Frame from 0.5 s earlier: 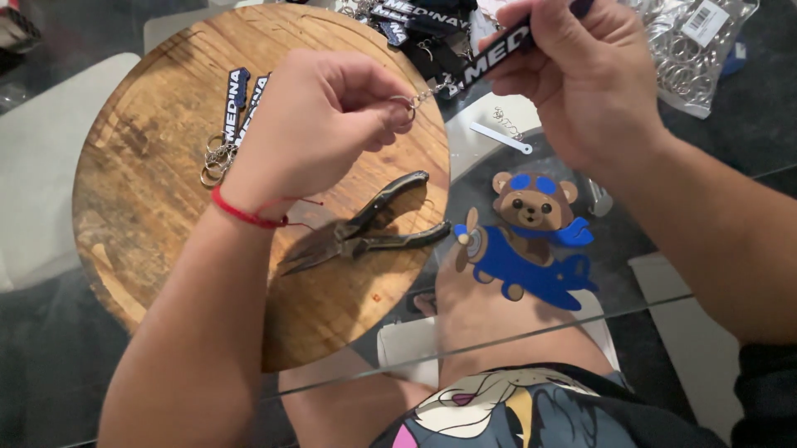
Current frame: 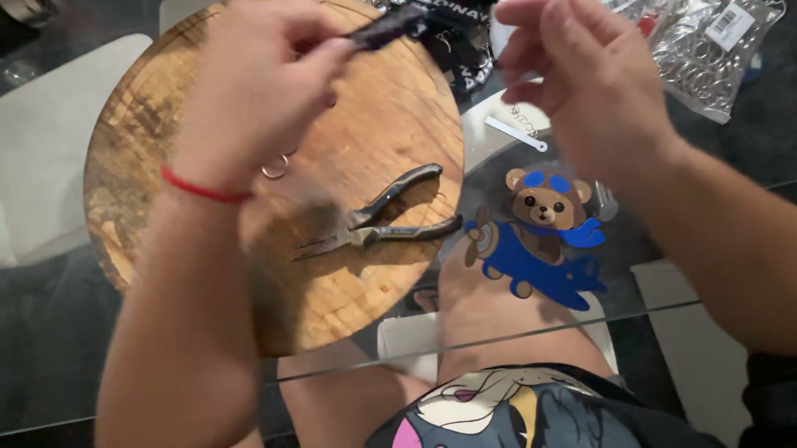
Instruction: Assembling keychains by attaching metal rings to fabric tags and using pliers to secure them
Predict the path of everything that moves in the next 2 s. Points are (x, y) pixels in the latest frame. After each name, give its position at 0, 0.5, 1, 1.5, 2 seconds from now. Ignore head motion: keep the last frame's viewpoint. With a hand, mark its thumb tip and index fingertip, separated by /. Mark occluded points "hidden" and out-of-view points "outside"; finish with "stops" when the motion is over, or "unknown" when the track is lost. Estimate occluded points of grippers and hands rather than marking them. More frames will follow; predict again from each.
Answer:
navy MEDINA keychain with metal ring: (380, 30) (321, 70) (277, 100) (277, 100) hidden
black fabric keychain tag: hidden hidden hidden outside (478, 34)
left hand: (348, 48)/(352, 74) (415, 70)/(396, 36) outside outside/(430, 2) (429, 66)/(451, 56)
right hand: (553, 10)/(506, 21) (505, 7)/(503, 15) outside outside/(522, 0) outside/(515, 7)

